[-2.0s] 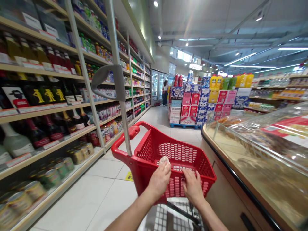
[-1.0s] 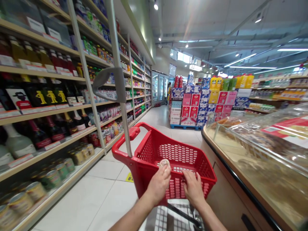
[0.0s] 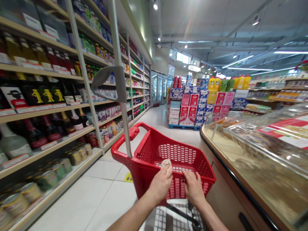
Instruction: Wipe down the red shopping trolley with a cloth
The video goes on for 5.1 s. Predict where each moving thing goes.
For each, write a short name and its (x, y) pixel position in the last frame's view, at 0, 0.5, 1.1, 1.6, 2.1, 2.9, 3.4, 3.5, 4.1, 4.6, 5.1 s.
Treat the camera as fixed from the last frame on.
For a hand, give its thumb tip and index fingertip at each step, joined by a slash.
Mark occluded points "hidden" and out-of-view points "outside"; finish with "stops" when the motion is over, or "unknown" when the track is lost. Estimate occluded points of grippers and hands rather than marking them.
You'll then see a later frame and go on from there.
small white cloth: (166, 165) (164, 162) (148, 154) (153, 157) (151, 156) (168, 166) (168, 167) (156, 158) (158, 159) (156, 159) (160, 161)
left hand: (168, 175)/(171, 170) (167, 173)/(171, 168) (153, 166)/(158, 161) (159, 169)/(163, 164) (157, 167)/(161, 163) (171, 179)/(175, 174) (169, 178)/(174, 174) (161, 170)/(165, 166) (163, 171)/(167, 166) (160, 171)/(164, 166) (163, 173)/(167, 169)
right hand: (189, 183)/(181, 171) (190, 183)/(182, 171) (192, 182)/(184, 171) (194, 183)/(185, 172) (194, 182)/(187, 172) (193, 184)/(186, 172) (193, 184)/(186, 172) (193, 184)/(186, 172) (195, 184)/(189, 174) stops

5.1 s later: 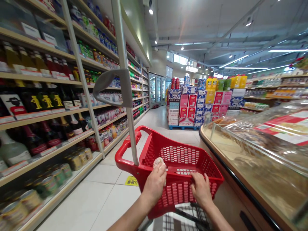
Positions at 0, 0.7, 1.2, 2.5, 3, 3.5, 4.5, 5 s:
red shopping trolley: (171, 171) (168, 169) (170, 171) (164, 166) (165, 167) (166, 166) (169, 168) (169, 168)
small white cloth: (159, 163) (157, 163) (152, 159) (165, 165) (167, 167) (182, 166) (186, 170) (193, 170)
left hand: (163, 175)/(167, 170) (163, 176)/(167, 171) (158, 172)/(164, 169) (147, 164)/(148, 165) (148, 166)/(149, 166) (148, 165)/(149, 166) (153, 167)/(154, 168) (153, 167)/(155, 168)
right hand: (195, 184)/(189, 175) (195, 184)/(188, 174) (195, 185)/(188, 175) (169, 176)/(167, 167) (170, 174)/(164, 166) (184, 175)/(178, 166) (195, 179)/(188, 169) (200, 181)/(192, 171)

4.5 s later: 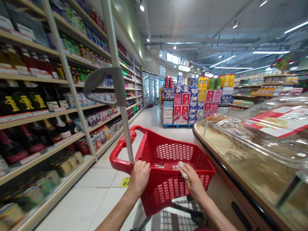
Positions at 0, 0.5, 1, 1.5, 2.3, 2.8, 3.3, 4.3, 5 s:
small white cloth: (182, 168) (188, 167) (205, 168) (177, 166) (174, 166) (141, 163) (128, 117) (126, 142) (137, 175)
left hand: (149, 167)/(150, 168) (149, 167)/(150, 168) (149, 167)/(151, 168) (151, 167)/(152, 168) (135, 163)/(132, 152) (132, 167)/(133, 151) (124, 170)/(135, 161) (126, 168)/(134, 163) (125, 171)/(133, 164)
right hand: (190, 176)/(183, 167) (195, 178)/(188, 168) (205, 175)/(199, 167) (183, 175)/(177, 165) (181, 176)/(175, 167) (143, 172)/(138, 161) (133, 131)/(124, 124) (133, 156)/(125, 153) (141, 190)/(134, 185)

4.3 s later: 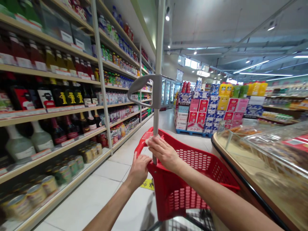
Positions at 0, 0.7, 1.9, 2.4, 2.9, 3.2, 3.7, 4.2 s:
red shopping trolley: (184, 173) (186, 175) (185, 175) (185, 175) (182, 173) (183, 172) (179, 168) (179, 164)
small white cloth: (150, 141) (155, 176) (154, 191) (156, 163) (183, 169) (184, 170) (205, 168) (191, 169)
left hand: (146, 166)/(153, 163) (144, 169)/(152, 164) (145, 168)/(153, 163) (145, 168)/(152, 163) (149, 168)/(154, 163) (153, 168)/(152, 164) (158, 173)/(157, 169) (180, 178)/(182, 172)
right hand: (155, 156)/(148, 151) (158, 191)/(152, 185) (157, 198)/(152, 191) (160, 182)/(155, 173) (189, 179)/(182, 168) (190, 182)/(183, 172) (207, 175)/(201, 167) (198, 181)/(188, 171)

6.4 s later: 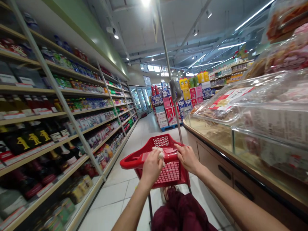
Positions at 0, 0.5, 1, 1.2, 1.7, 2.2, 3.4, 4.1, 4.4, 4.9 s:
small white cloth: (160, 154) (157, 156) (146, 158) (168, 152) (170, 151) (168, 151) (142, 160) (129, 166) (139, 163) (131, 166)
left hand: (158, 159)/(160, 152) (157, 161)/(159, 153) (152, 160)/(153, 155) (167, 160)/(170, 154) (172, 160)/(174, 153) (167, 160)/(171, 154) (141, 168)/(142, 160) (135, 168)/(135, 160) (138, 170)/(139, 162) (134, 168)/(135, 161)
right hand: (178, 152)/(174, 145) (180, 153)/(176, 145) (181, 154)/(177, 146) (180, 154)/(177, 146) (182, 153)/(178, 144) (184, 154)/(180, 147) (186, 154)/(182, 150) stops

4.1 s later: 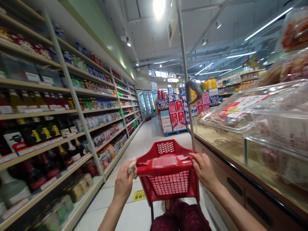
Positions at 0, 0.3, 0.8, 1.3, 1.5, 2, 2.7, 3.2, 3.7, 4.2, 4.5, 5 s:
small white cloth: (132, 166) (142, 165) (134, 167) (132, 163) (153, 161) (154, 162) (170, 158) (178, 159) (170, 158) (166, 160) (188, 159) (176, 159)
left hand: (139, 169)/(138, 161) (141, 172)/(142, 163) (137, 169)/(138, 162) (137, 167)/(139, 161) (149, 170)/(151, 162) (153, 170)/(155, 162) (169, 166)/(171, 159) (175, 166)/(177, 159) (171, 164)/(173, 157) (171, 165)/(172, 158) (190, 166)/(192, 159) (174, 169)/(177, 161)

